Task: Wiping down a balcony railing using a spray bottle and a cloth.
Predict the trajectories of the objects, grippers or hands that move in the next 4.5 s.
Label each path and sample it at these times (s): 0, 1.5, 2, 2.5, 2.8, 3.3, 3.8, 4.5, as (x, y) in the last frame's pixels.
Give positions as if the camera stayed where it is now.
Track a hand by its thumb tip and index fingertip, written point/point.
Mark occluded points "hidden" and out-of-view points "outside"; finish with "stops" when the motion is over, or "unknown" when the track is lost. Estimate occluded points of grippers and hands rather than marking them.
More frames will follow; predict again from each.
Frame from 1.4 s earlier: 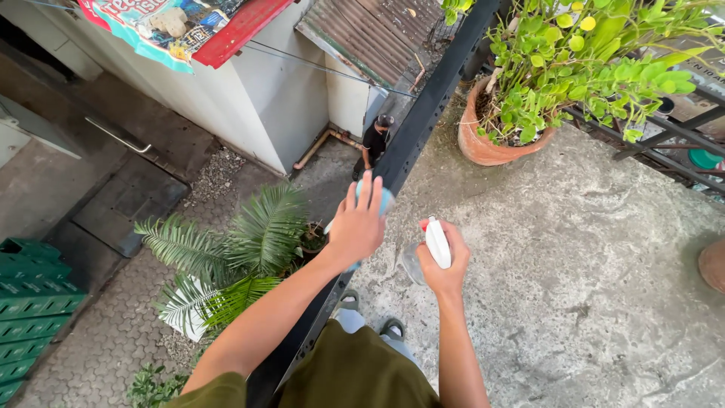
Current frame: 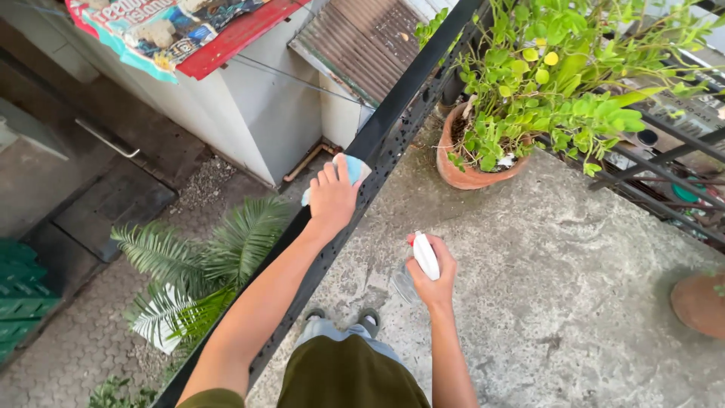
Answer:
light blue and white cloth: (346, 173) (382, 128) (416, 76) (419, 75) (445, 43) (446, 43) (401, 92) (371, 141)
clear spray bottle with white and red trigger head: (419, 263) (439, 145) (482, 131) (486, 102) (480, 84) (483, 90) (468, 137) (406, 195)
left hand: (360, 182)/(338, 156) (391, 144)/(384, 112) (433, 78)/(416, 58) (431, 85)/(424, 52) (454, 54)/(451, 24) (452, 59)/(451, 26) (412, 107)/(414, 73) (385, 157)/(381, 124)
right hand: (410, 262)/(412, 243) (430, 147)/(431, 127) (470, 136)/(470, 117) (475, 104)/(473, 87) (470, 86)/(471, 66) (473, 92)/(474, 71) (461, 138)/(456, 120) (398, 198)/(395, 178)

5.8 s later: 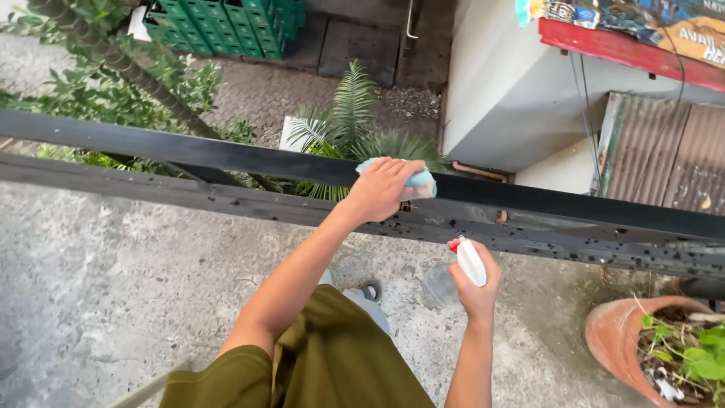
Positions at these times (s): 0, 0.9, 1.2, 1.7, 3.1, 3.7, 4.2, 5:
light blue and white cloth: (408, 179) (99, 129) (54, 118) (188, 140) outside outside (129, 132) (130, 130)
clear spray bottle with white and red trigger head: (461, 270) (286, 239) (245, 245) (273, 257) (135, 193) (124, 193) (188, 205) (210, 213)
left hand: (410, 189)/(419, 167) (102, 122)/(108, 113) (60, 111)/(56, 108) (209, 144)/(205, 131) outside outside (144, 130)/(142, 123) (145, 135)/(148, 125)
right hand: (454, 269)/(454, 244) (282, 244)/(272, 222) (240, 249)/(231, 226) (266, 258)/(261, 236) (130, 199)/(118, 187) (124, 197)/(108, 182) (185, 212)/(175, 189) (208, 220)/(192, 201)

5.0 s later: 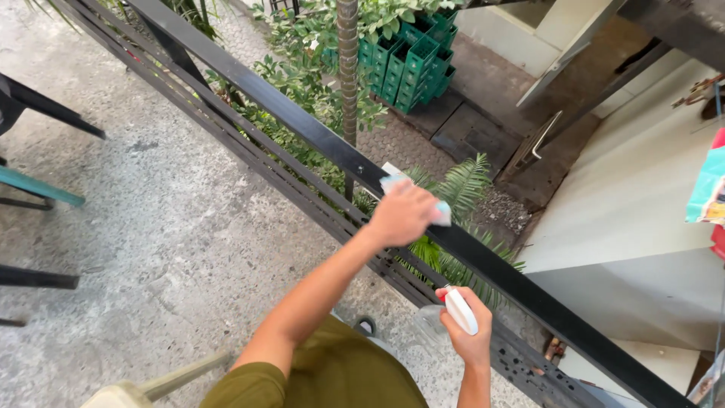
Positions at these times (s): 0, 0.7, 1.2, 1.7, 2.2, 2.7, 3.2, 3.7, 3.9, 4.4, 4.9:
light blue and white cloth: (417, 201) (306, 116) (307, 122) (279, 96) (304, 120) (263, 84) (221, 55) (252, 74) (284, 97) (279, 100) (201, 38)
clear spray bottle with white and red trigger head: (453, 313) (375, 242) (332, 204) (348, 205) (346, 188) (258, 113) (263, 112) (296, 143) (311, 152) (318, 164) (273, 136)
left hand: (429, 213)/(432, 203) (311, 116)/(313, 114) (319, 132)/(326, 117) (291, 100)/(294, 92) (315, 136)/(319, 117) (270, 110)/(285, 88) (228, 57)/(231, 47) (268, 81)/(272, 74) (303, 107)/(303, 94) (293, 106)/(294, 95) (210, 37)/(215, 34)
right hand: (445, 316)/(442, 293) (370, 244)/(367, 222) (327, 205)/(327, 184) (342, 209)/(338, 187) (342, 194)/(335, 171) (251, 117)/(241, 103) (259, 117)/(255, 95) (290, 148)/(288, 126) (306, 157)/(304, 134) (313, 168)/(309, 147) (268, 141)/(265, 119)

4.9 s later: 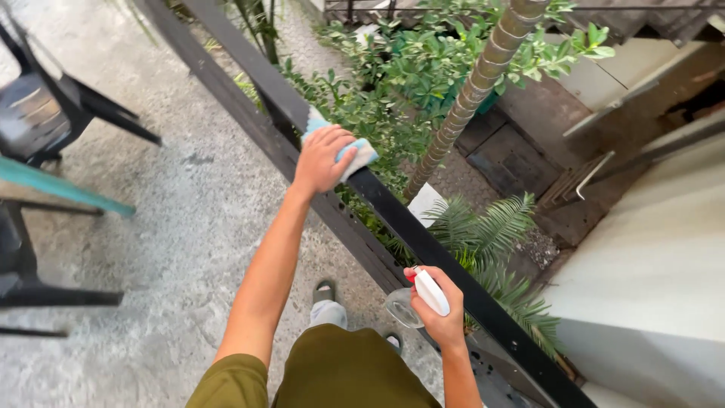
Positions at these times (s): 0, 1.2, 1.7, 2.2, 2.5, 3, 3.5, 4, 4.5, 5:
light blue and white cloth: (340, 144) (336, 204) (327, 218) (347, 193) (371, 182) (380, 192) (330, 135) (251, 54) (338, 137) (366, 165)
clear spray bottle with white and red trigger head: (423, 296) (368, 227) (376, 227) (395, 244) (429, 261) (426, 270) (375, 218) (326, 176) (359, 217) (381, 237)
left hand: (354, 149)/(353, 137) (334, 209)/(333, 196) (318, 218)/(321, 211) (351, 200)/(348, 184) (399, 199)/(400, 181) (410, 217)/(418, 199) (349, 149)/(357, 134) (274, 62)/(283, 55) (357, 164)/(368, 148) (385, 179)/(388, 162)
right hand: (415, 298)/(415, 272) (362, 221)/(354, 206) (369, 222)/(367, 215) (385, 244)/(382, 223) (423, 264)/(422, 236) (417, 272)/(411, 251) (366, 220)/(363, 200) (316, 177)/(317, 155) (350, 216)/(349, 199) (373, 234)/(371, 217)

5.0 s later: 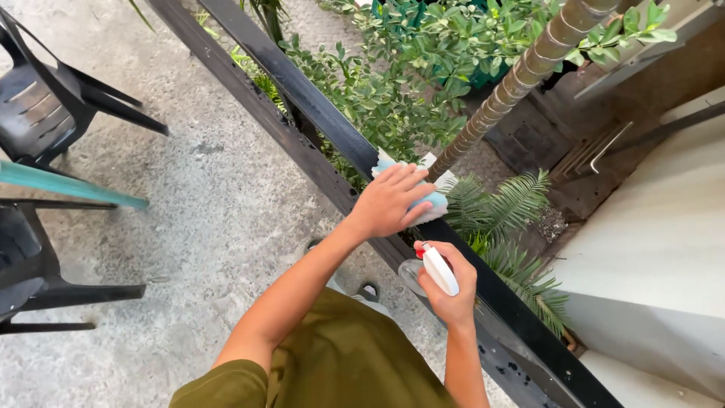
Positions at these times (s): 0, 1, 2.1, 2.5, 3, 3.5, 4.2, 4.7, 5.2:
light blue and white cloth: (411, 189) (245, 42) (262, 39) outside (228, 6) (315, 90) outside outside (251, 30)
clear spray bottle with white and red trigger head: (433, 272) (306, 154) (308, 136) (275, 99) (275, 112) (333, 169) (268, 101) (233, 63) (264, 93)
left hand: (433, 206)/(434, 185) (264, 52)/(270, 35) (272, 38)/(279, 35) outside (244, 14)/(258, 9) (336, 102)/(335, 92) outside outside (269, 43)/(273, 27)
right hand: (423, 268)/(422, 250) (297, 152)/(297, 132) (303, 147)/(294, 118) (270, 107)/(266, 77) (268, 117)/(267, 90) (324, 177)/(323, 150) (260, 108)/(259, 81) (228, 68)/(226, 42) (258, 100)/(253, 72)

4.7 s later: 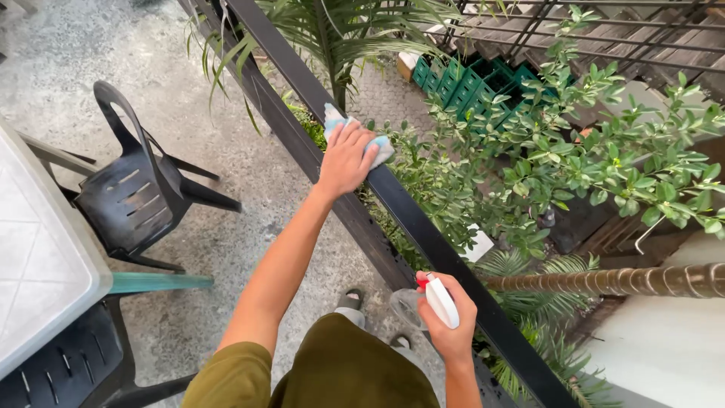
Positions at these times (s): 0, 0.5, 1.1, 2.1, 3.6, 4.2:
light blue and white cloth: (357, 137) (438, 251) (398, 192) (355, 143) (341, 114) (386, 178)
clear spray bottle with white and red trigger head: (432, 304) (469, 348) (446, 313) (409, 279) (409, 261) (420, 300)
left hand: (375, 147)/(373, 136) (462, 273)/(460, 249) (416, 198)/(414, 184) (377, 154)/(376, 139) (353, 109)/(356, 102) (404, 188)/(403, 172)
right hand: (422, 305)/(424, 277) (457, 351)/(457, 322) (436, 315)/(434, 288) (399, 281)/(401, 254) (400, 263)/(402, 238) (411, 301)/(411, 275)

